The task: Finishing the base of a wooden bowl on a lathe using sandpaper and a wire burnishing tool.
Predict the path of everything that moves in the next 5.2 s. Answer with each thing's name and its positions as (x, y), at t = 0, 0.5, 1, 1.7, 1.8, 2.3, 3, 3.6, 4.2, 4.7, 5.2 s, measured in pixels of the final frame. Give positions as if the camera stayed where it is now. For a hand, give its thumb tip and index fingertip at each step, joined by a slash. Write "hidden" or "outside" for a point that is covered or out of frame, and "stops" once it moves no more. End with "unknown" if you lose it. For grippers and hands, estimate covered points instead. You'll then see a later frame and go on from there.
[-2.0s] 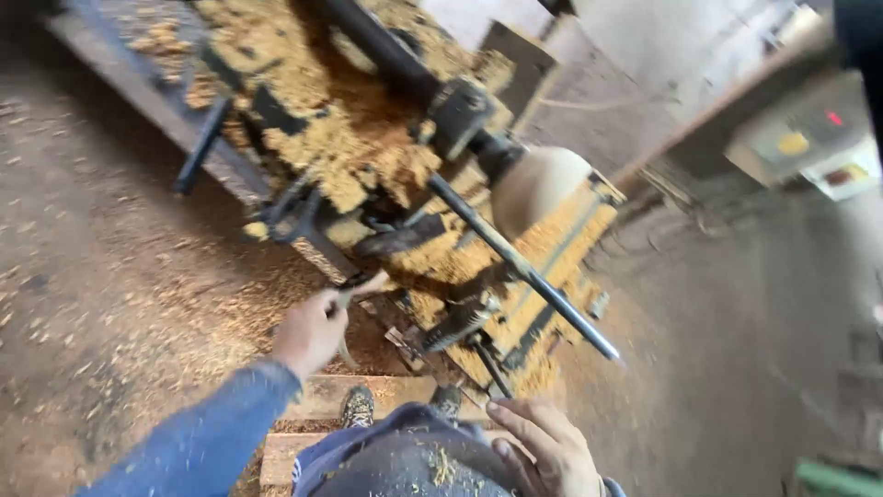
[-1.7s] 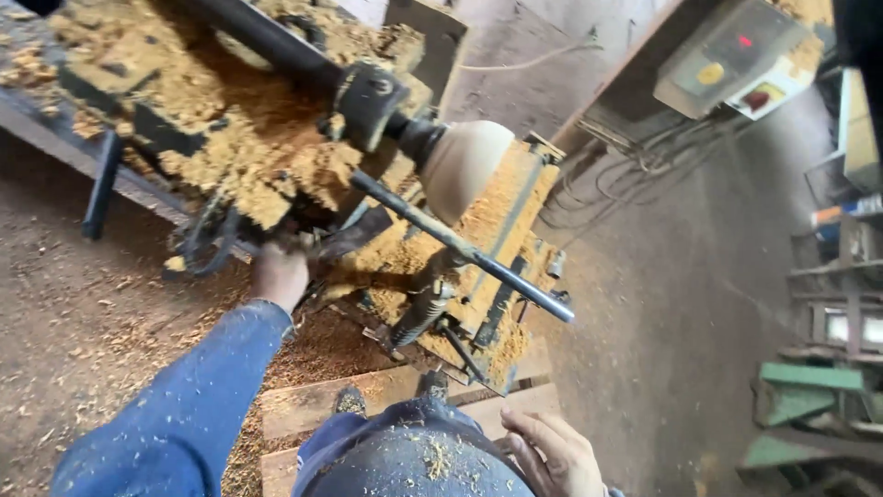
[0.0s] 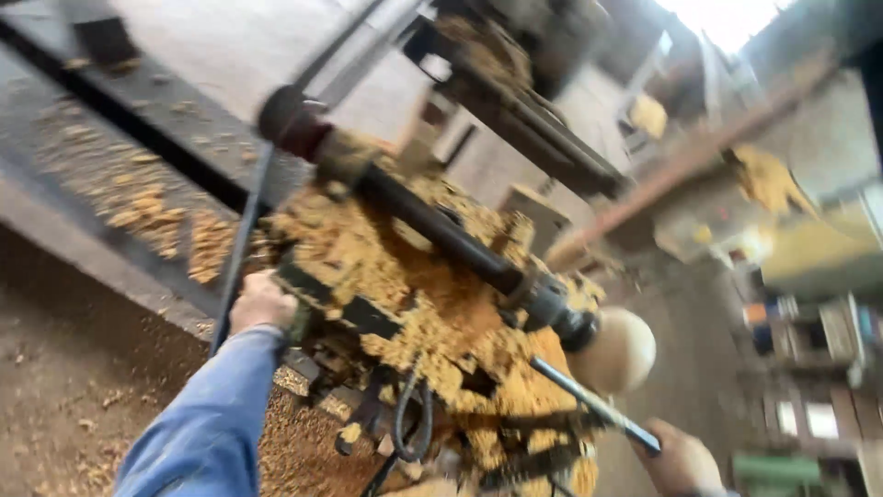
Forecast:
round brownish wax lump: (294, 320) (249, 363) (563, 473) (734, 494) (719, 483) (640, 445) (637, 416) (648, 399) (660, 400) (660, 397) (631, 388)
left hand: (281, 295)/(268, 285) (235, 351)/(252, 336) (585, 484)/(553, 445) outside/(715, 461) outside/(705, 447) (654, 475)/(644, 439) (657, 442)/(637, 395) (652, 416)/(673, 403) (686, 434)/(694, 409) (683, 422)/(691, 402) (630, 401)/(641, 374)
right hand: (632, 436)/(645, 451) (637, 438)/(638, 455) (636, 440)/(637, 443) outside/(712, 462) outside/(700, 456) (660, 472)/(644, 436) (639, 448)/(644, 416) (638, 450)/(650, 415) (642, 453)/(647, 419) (637, 456)/(653, 416) (620, 443)/(639, 402)

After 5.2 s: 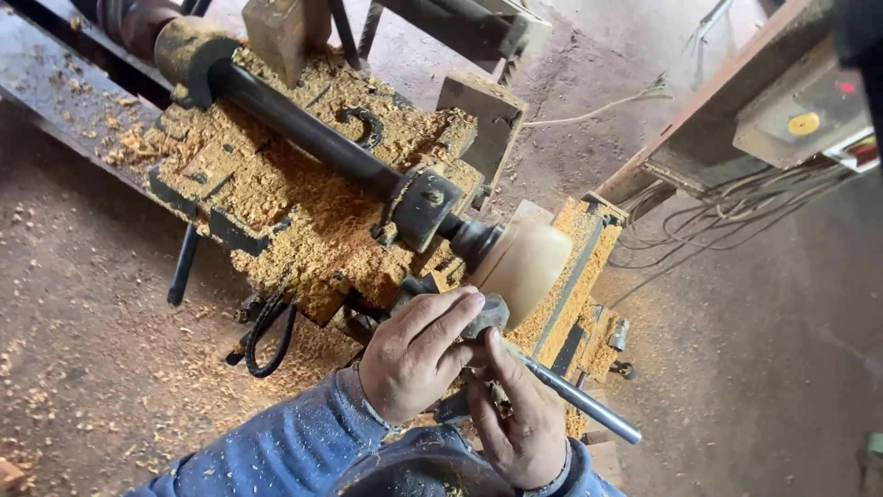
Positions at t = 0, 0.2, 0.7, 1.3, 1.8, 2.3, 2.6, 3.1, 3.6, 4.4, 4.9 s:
round brownish wax lump: (484, 316) (469, 307) (447, 296) (443, 283) (442, 284) (450, 287) (452, 286) (480, 297) (518, 319) (538, 333) (513, 335)
left hand: (477, 333)/(475, 296) (456, 325)/(458, 282) (454, 318)/(442, 262) (453, 301)/(438, 251) (455, 302)/(435, 254) (453, 311)/(448, 260) (455, 312)/(447, 262) (490, 328)/(473, 280) (525, 360)/(530, 329) (552, 380)/(559, 349) (527, 365)/(516, 322)
right hand: (476, 384)/(494, 335) (462, 376)/(475, 322) (446, 365)/(469, 303) (422, 357)/(464, 287) (418, 360)/(465, 285) (428, 359)/(465, 291) (430, 362)/(469, 291) (457, 378)/(495, 306) (501, 396)/(523, 333) (517, 411)/(539, 347) (508, 407)/(526, 338)

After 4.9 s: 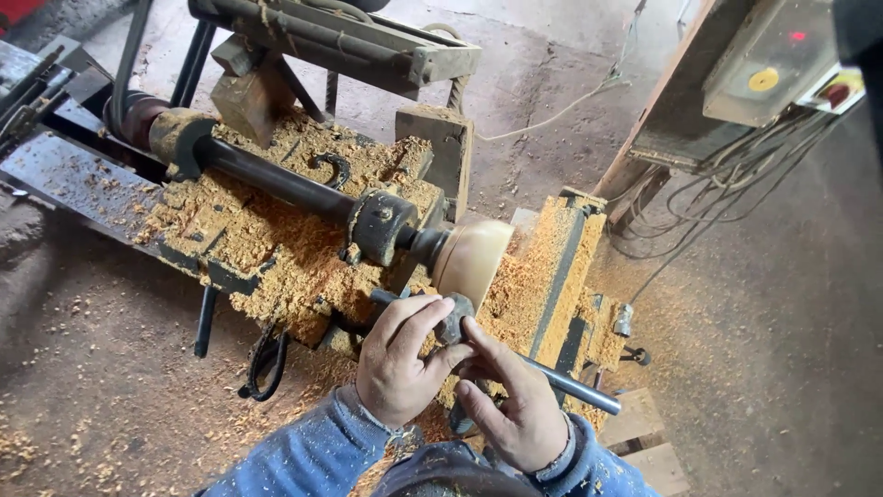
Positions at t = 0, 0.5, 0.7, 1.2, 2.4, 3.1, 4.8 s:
round brownish wax lump: (454, 318) (433, 318) (471, 346) (488, 332) (478, 353) (425, 320) outside
left hand: (470, 342)/(448, 304) (452, 343)/(418, 306) (464, 377)/(453, 374) (477, 372)/(474, 360) (482, 382)/(460, 335) (424, 346)/(411, 301) outside/(354, 483)
right hand: (462, 385)/(469, 320) (438, 381)/(451, 318) (480, 394)/(491, 344) (497, 361)/(507, 332) (493, 391)/(489, 364) (441, 380)/(436, 331) unknown

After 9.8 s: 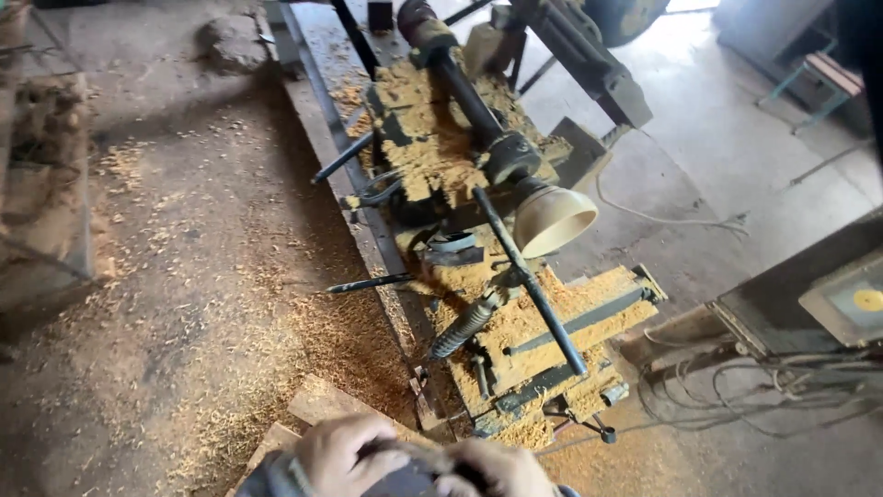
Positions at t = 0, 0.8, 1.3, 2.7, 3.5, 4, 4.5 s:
folded brown cloth: (418, 456) (485, 250) (568, 193) (532, 212) (534, 214) (531, 208) (526, 201)
left hand: (401, 451)/(388, 450) (470, 220)/(469, 226) (521, 207)/(548, 196) (520, 201)/(513, 208) (524, 202)/(523, 207) (515, 202)/(507, 207) (510, 202)/(499, 209)
right hand: (425, 475)/(436, 468) (496, 290)/(508, 287) (598, 169)/(614, 180) (513, 233)/(522, 225) (513, 232)/(520, 224) (508, 228)/(522, 216) (498, 221)/(516, 201)

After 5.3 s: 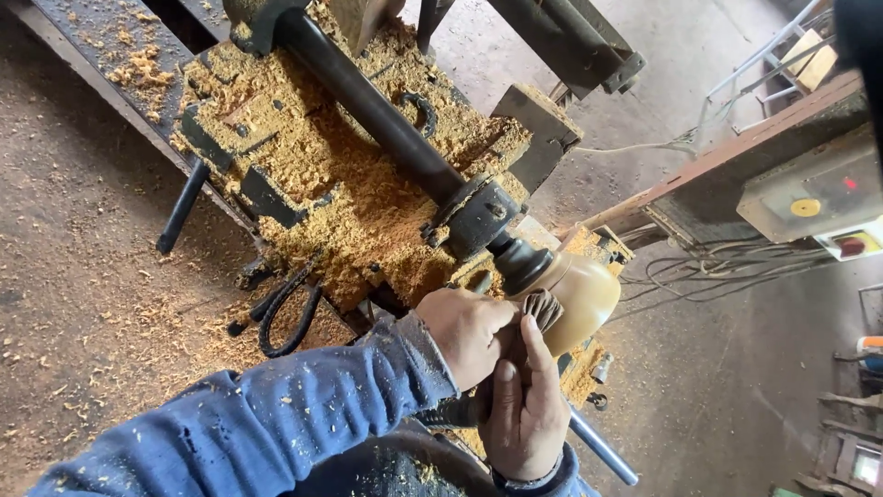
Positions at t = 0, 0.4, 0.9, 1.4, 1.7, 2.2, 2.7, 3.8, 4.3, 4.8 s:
folded brown cloth: (539, 312) (542, 315) (547, 321) (551, 336) (554, 343) (556, 348) (559, 352) (575, 366) (571, 367) (569, 358)
left hand: (500, 326)/(504, 328) (504, 327)/(512, 330) (523, 333)/(516, 329) (531, 343)/(534, 333) (529, 343)/(531, 339) (537, 351)/(544, 339) (545, 354)/(532, 352) (568, 362)/(546, 363) (561, 362)/(533, 369) (541, 352)/(530, 359)
right hand: (509, 365)/(532, 322) (510, 369)/(534, 326) (508, 375)/(535, 332) (515, 387)/(543, 346) (520, 391)/(547, 353) (518, 394)/(551, 359) (522, 398)/(556, 363) (537, 408)/(571, 375) (532, 408)/(565, 375) (542, 401)/(563, 367)

